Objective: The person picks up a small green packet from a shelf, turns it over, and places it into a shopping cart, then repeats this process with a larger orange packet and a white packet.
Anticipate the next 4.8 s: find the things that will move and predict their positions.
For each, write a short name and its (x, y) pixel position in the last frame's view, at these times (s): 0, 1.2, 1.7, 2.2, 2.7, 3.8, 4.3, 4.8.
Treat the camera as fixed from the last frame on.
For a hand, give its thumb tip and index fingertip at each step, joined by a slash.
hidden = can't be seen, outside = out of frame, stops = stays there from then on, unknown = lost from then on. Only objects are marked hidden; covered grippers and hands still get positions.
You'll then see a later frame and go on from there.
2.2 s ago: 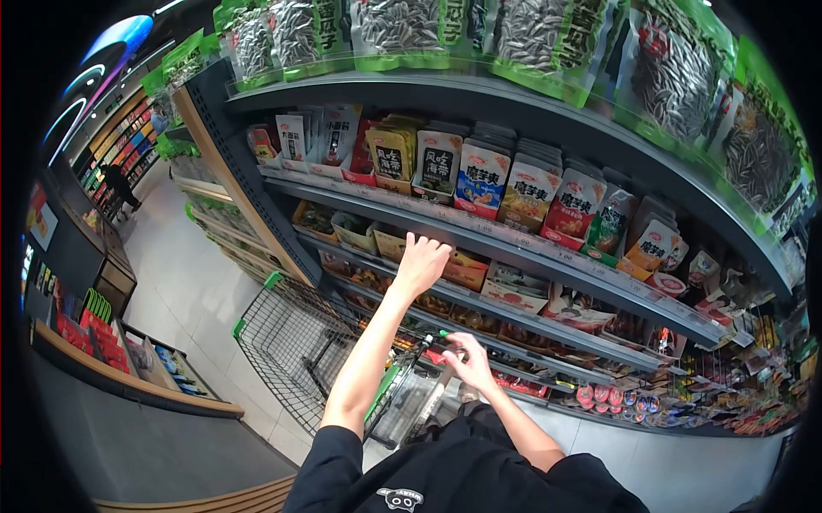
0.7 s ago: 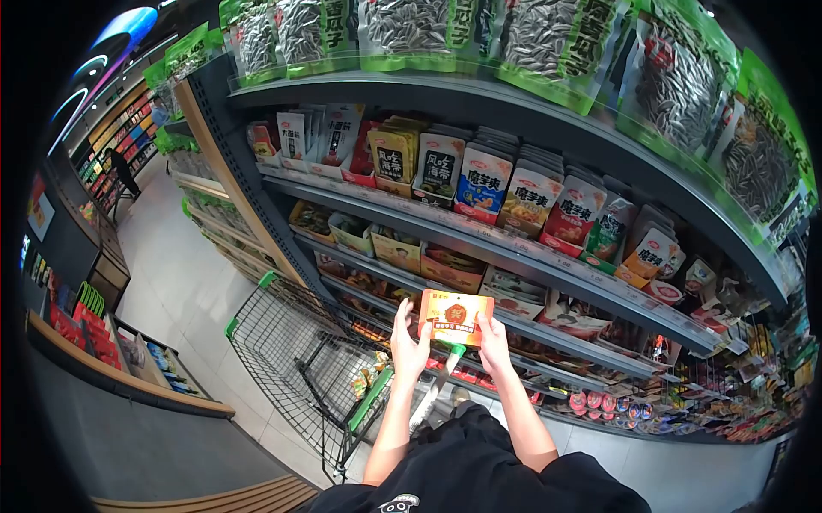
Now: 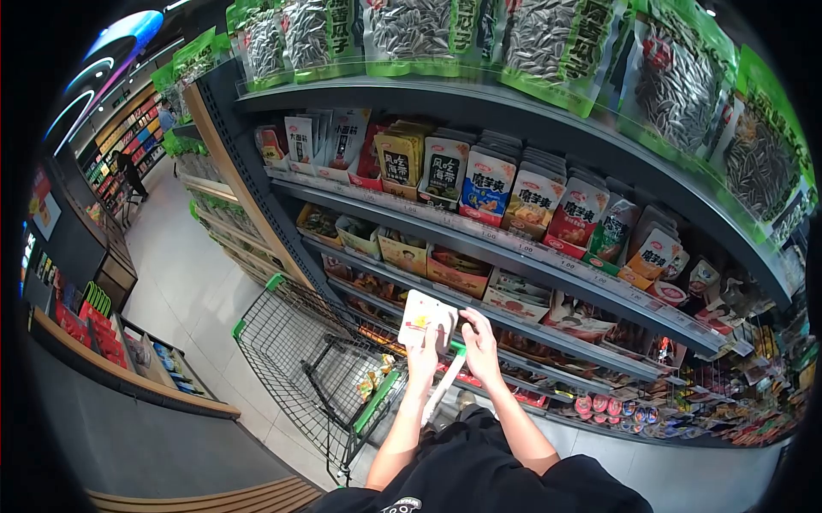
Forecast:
orange snack packet with white back: (428, 322) (439, 324) (439, 327) (438, 333) (417, 344) hidden hidden hidden
left hand: (432, 328)/(431, 319) (418, 336)/(420, 339) (417, 337)/(420, 331) (418, 344)/(421, 342) (421, 359)/(419, 349) (358, 384)/(350, 381) (383, 386)/(376, 388) (422, 296)/(423, 285)
right hand: (466, 326)/(463, 315) (456, 333)/(453, 330) (458, 333)/(454, 333) (457, 338)/(453, 339) (436, 350)/(432, 347) (416, 364)/(419, 362) (417, 363)/(421, 361) (433, 397)/(439, 393)

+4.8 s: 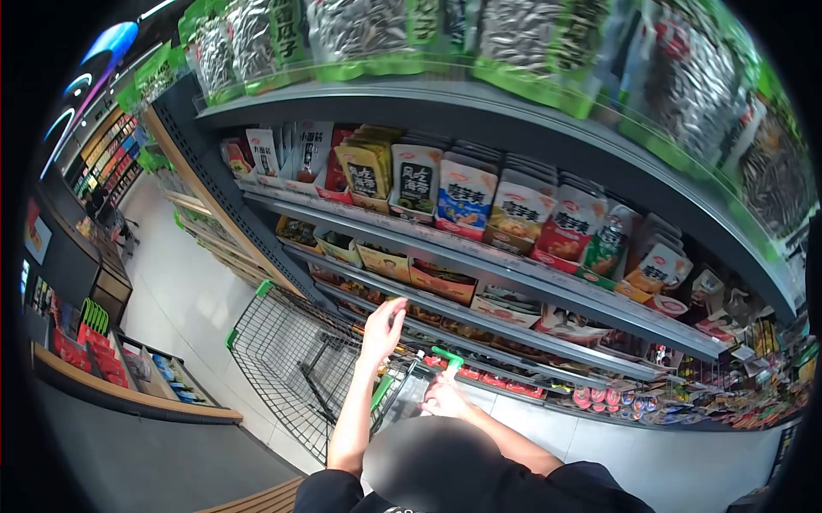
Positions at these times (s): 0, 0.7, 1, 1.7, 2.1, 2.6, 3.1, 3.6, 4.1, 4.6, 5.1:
orange snack packet with white back: hidden hidden hidden (431, 312) (437, 355) (444, 346) (439, 344) (456, 334) (445, 332) (440, 354) (443, 349)
left hand: (404, 311)/(404, 299) (442, 264)/(435, 251) (446, 262)/(436, 251) (425, 324)/(425, 319) (439, 361)/(437, 353) (433, 367)/(436, 360) (427, 362)/(428, 354) (471, 366)/(442, 342) (450, 360)/(451, 347) (435, 366)/(440, 359) (427, 365)/(433, 362)
right hand: (423, 408)/(429, 403) (440, 415)/(445, 407) (443, 417)/(450, 409) (457, 373)/(452, 372) (461, 370)/(454, 373) (480, 358)/(466, 364) (479, 353)/(460, 357) (488, 350)/(470, 348) (455, 391)/(459, 357) (485, 362)/(473, 358) (489, 357)/(473, 359)

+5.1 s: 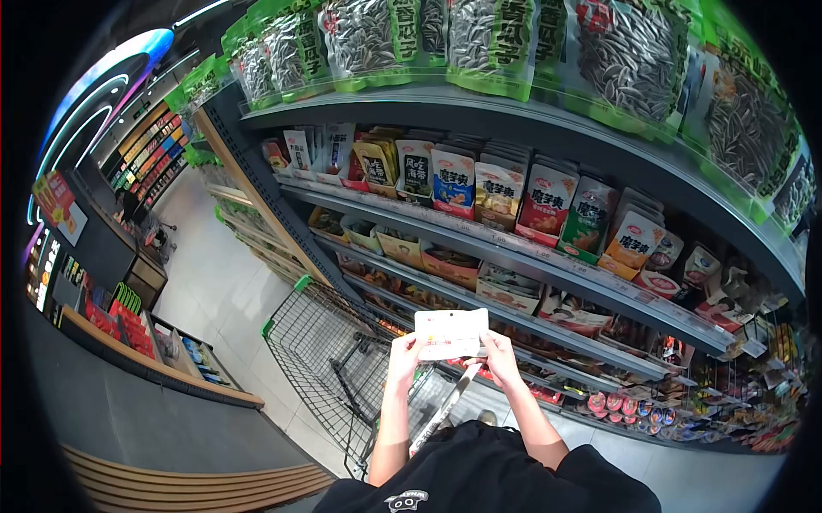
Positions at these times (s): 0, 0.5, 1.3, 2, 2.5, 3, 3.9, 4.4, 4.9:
orange snack packet with white back: (451, 333) (439, 333) (420, 338) (398, 385) stops
wire shopping cart with green trim: (349, 366) (349, 366) (349, 366) (349, 366) (349, 366) (352, 359) (393, 373) (419, 388) (416, 398)
left hand: (426, 336)/(433, 335) (409, 335)/(417, 333) (377, 338)/(387, 335) (385, 386)/(385, 377) (412, 392)/(410, 386) (433, 300)/(434, 289) (504, 280)/(505, 275) (511, 291)/(514, 283) (512, 288)/(512, 281)
right hand: (484, 331)/(469, 334) (467, 327)/(455, 334) (420, 319)/(419, 325) (428, 379)/(429, 371) (430, 376)/(431, 372) (440, 395)/(448, 396) (472, 416)/(477, 413) (482, 419)/(486, 417) (478, 418)/(482, 414)

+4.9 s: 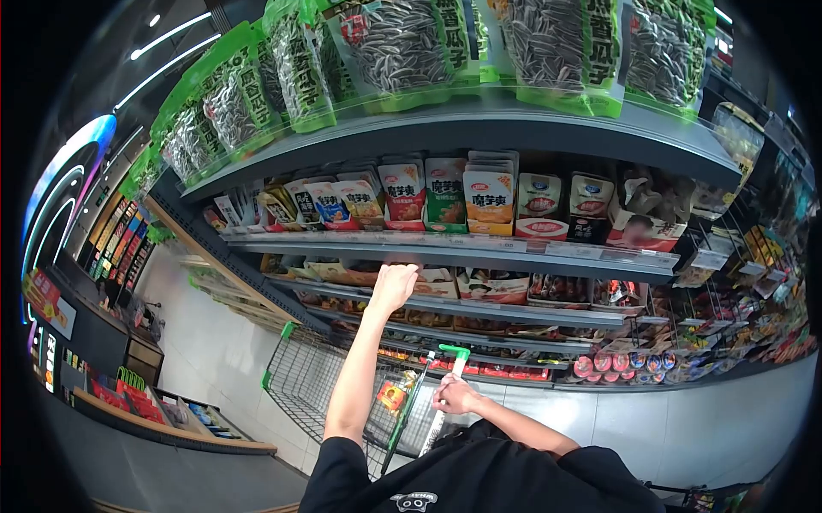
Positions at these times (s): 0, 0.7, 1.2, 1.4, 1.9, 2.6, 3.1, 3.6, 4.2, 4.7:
left hand: (414, 277)/(414, 271) (423, 327)/(424, 320) (420, 346)/(428, 344) (422, 346)/(429, 343) (424, 344)/(430, 340) (448, 347)/(451, 335) (414, 345)/(424, 339) (418, 346)/(423, 341) (415, 348)/(419, 344) (409, 355)/(415, 349)
right hand: (435, 406)/(439, 402) (447, 344)/(440, 347) (456, 342)/(448, 343) (452, 345)/(446, 343) (455, 344)/(451, 338) (442, 354)/(449, 332) (459, 334)/(456, 323) (461, 332)/(452, 335) (461, 326)/(448, 329) (455, 331)/(442, 332)

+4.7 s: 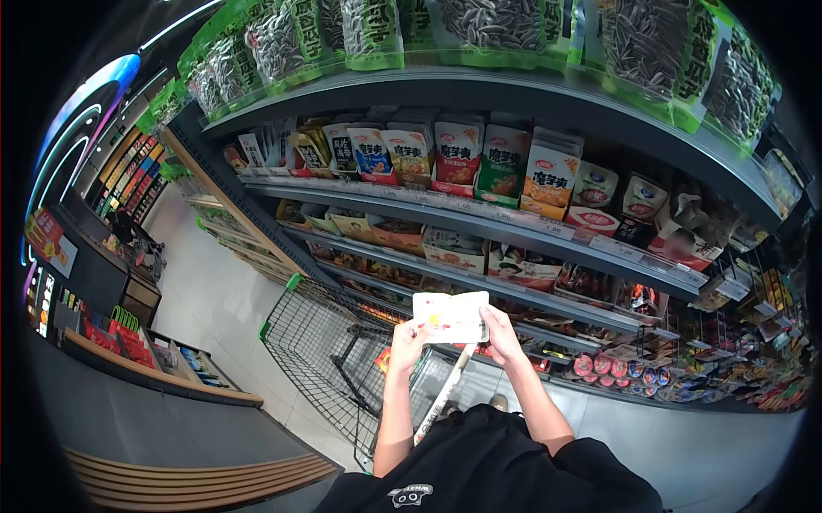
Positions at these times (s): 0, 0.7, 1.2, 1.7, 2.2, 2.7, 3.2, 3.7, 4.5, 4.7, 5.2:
white snack packet with red circle: (451, 317) (400, 336) (396, 393) (407, 374) (409, 364) stops
wire shopping cart with green trim: (351, 351) (351, 351) (351, 351) (351, 351) (351, 351) (356, 353) (372, 364) (389, 362) stops
left hand: (429, 326)/(436, 321) (372, 346)/(380, 345) (375, 387)/(375, 387) (381, 352)/(376, 347) (403, 368)/(398, 365) (410, 361)/(402, 354) (483, 296)/(477, 285) (532, 262)/(510, 253) (518, 258)/(509, 259) (528, 259)/(526, 259) (505, 302)/(510, 290)
right hand: (483, 309)/(468, 308) (441, 333)/(441, 320) (426, 363)/(432, 348) (426, 359)/(431, 348) (429, 359)/(432, 355) (444, 377)/(450, 377) (478, 395)/(481, 393) (505, 393)/(507, 391) (750, 465)/(769, 436) (766, 423)/(776, 420) (746, 413)/(759, 412)

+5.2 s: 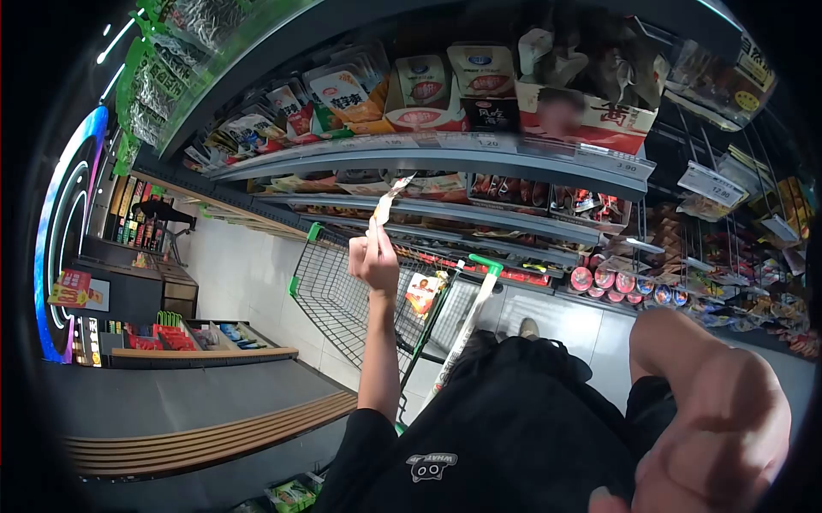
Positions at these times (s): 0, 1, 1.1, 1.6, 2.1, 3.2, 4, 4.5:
narrow white snack sachet: (388, 204) (389, 255) (397, 254) (407, 251) (389, 248) (394, 261) (407, 264) (412, 258)
left hand: (376, 228)/(371, 216) (361, 276)/(368, 274) (369, 274)/(375, 273) (377, 269)/(384, 268) (360, 269)/(367, 266) (371, 284)/(374, 279) (403, 288)/(403, 277) (409, 283)/(406, 268)
right hand: (640, 461)/(655, 487) (487, 436)/(493, 431) (530, 454)/(538, 452) (601, 475)/(610, 478) (552, 448)/(549, 456) (419, 274)/(421, 267) (410, 256)/(404, 256) (418, 251)/(410, 249)

